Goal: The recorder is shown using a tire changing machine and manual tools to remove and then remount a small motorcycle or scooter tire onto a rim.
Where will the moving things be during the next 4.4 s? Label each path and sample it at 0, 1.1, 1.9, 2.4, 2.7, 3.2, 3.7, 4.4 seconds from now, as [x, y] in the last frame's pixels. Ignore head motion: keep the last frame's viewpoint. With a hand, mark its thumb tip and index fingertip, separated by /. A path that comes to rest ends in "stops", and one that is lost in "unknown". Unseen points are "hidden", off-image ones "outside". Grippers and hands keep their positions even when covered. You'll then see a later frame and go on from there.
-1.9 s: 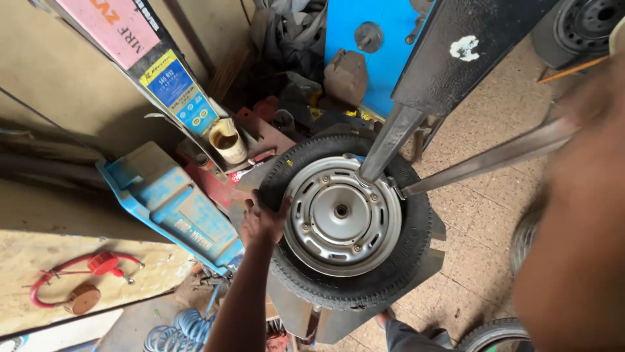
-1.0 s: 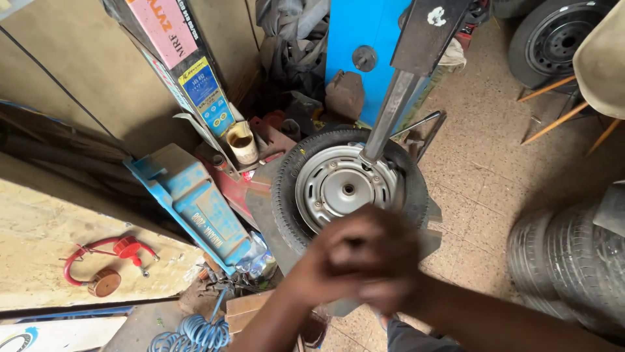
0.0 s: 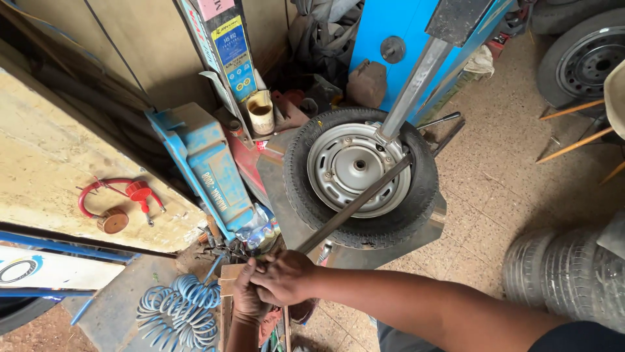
long steel tire lever: [332, 225] [342, 231] [342, 231] [342, 231] [342, 231] [342, 231] [342, 231] [310, 153]
left hand: [250, 259]/[262, 269] [315, 191]/[293, 216] [301, 175]/[287, 194] [301, 164]/[284, 177] [302, 153]/[284, 164] [315, 134]/[296, 141] [331, 122]/[313, 128] [329, 136]/[308, 136]
right hand: [259, 289]/[264, 280] [409, 116]/[401, 130] [418, 121]/[410, 133] [434, 147]/[426, 158] [437, 159]/[430, 171] [442, 178]/[435, 199] [431, 237]/[402, 193] [389, 251]/[384, 203]

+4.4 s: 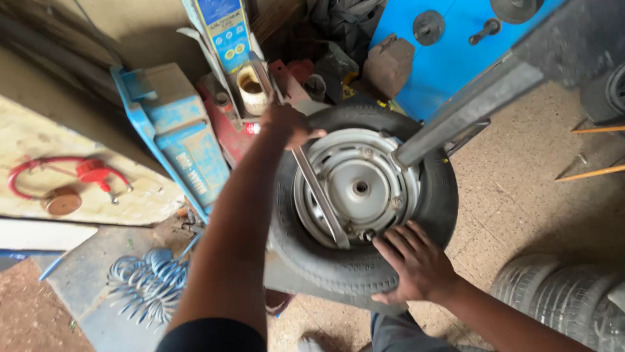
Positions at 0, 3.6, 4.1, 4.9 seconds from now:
black tire on silver steel rim: [361, 198] [363, 183] [354, 181] [356, 189]
long steel tire lever: [298, 154] hidden hidden [315, 287]
right hand: [373, 299]/[378, 238] [438, 140]/[424, 152] [442, 165]/[431, 176] [447, 193]/[431, 204]

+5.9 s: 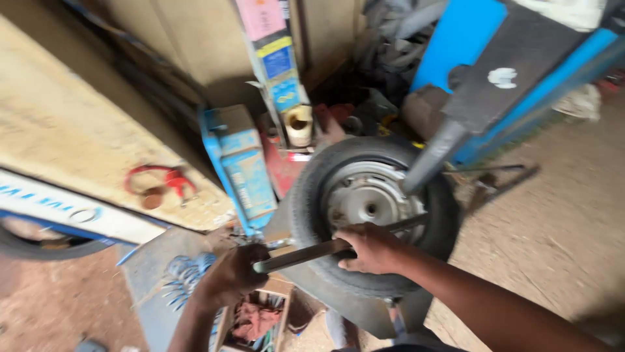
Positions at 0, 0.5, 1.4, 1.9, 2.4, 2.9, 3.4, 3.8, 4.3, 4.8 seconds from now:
black tire on silver steel rim: [373, 213] [373, 213] [373, 213] [373, 213] [373, 213] [373, 213] [374, 209] [347, 191] [377, 200] [368, 210]
long steel tire lever: [337, 246] [370, 231] [554, 221] [500, 191] [517, 211] hidden hidden hidden [400, 175] [355, 199]
left hand: [269, 270]/[269, 258] [384, 265]/[378, 274] outside unknown
right hand: [342, 264]/[338, 233] [389, 232]/[404, 226] [560, 216]/[562, 225] [512, 176]/[510, 185] [473, 182]/[463, 183] [419, 155]/[407, 160] [418, 144]/[388, 166] [387, 136]/[371, 163] [393, 147]/[376, 182] [409, 169]/[399, 174]

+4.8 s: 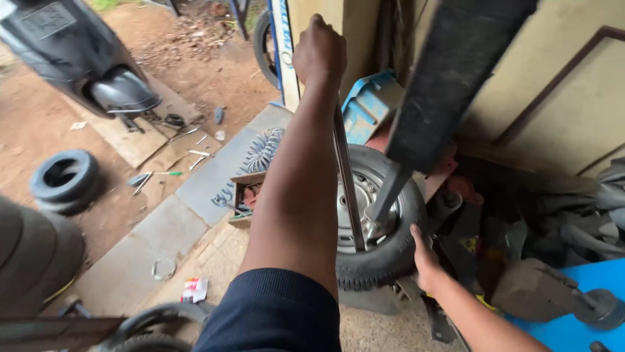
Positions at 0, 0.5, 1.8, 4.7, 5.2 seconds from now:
black tire on silver steel rim: [361, 215] [356, 236] [338, 235] stops
long steel tire lever: [343, 156] [341, 166] [323, 165] hidden hidden
long green-handled screwdriver: hidden hidden hidden [254, 218] [243, 212]
left hand: [330, 42]/[324, 44] [324, 72]/[326, 75] [328, 137]/[316, 141] [257, 220]/[253, 218] [236, 217]/[233, 225]
right hand: [415, 235]/[415, 244] [415, 260]/[427, 269] [317, 176]/[346, 164] unknown

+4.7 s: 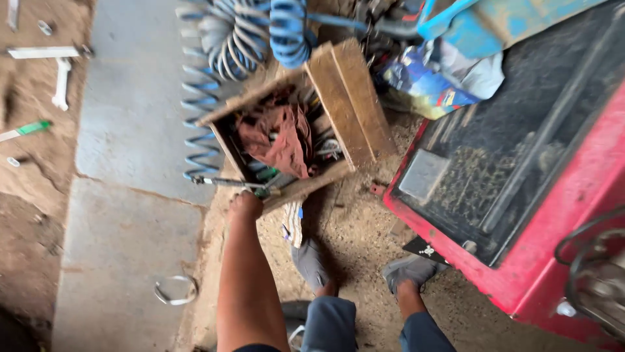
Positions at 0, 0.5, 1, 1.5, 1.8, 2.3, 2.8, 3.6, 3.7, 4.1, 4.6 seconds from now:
long green-handled screwdriver: [252, 191] [262, 235] hidden hidden outside hidden hidden outside outside outside outside
reddish cloth rag: [278, 139] [278, 139] [290, 103] [253, 41] stops
left hand: [263, 195]/[248, 189] [261, 258]/[261, 266] outside unknown

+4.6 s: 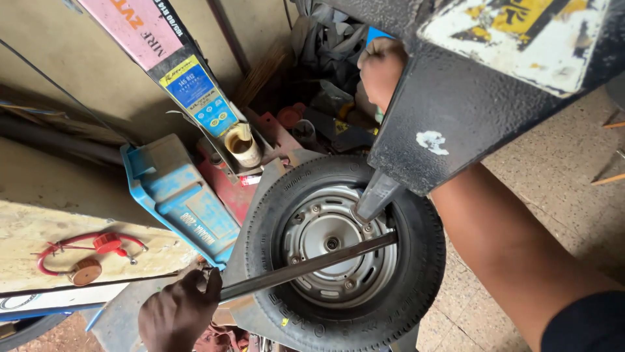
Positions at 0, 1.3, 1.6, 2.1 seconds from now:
long green-handled screwdriver: [379, 119] [434, 206] [426, 225] [406, 271]
left hand: [213, 275]/[201, 284] [223, 267]/[213, 274] [223, 271]/[212, 278] [219, 275]/[208, 282]
right hand: [371, 63]/[366, 66] [503, 123]/[503, 100] [470, 105]/[458, 82] [449, 243]/[446, 252]

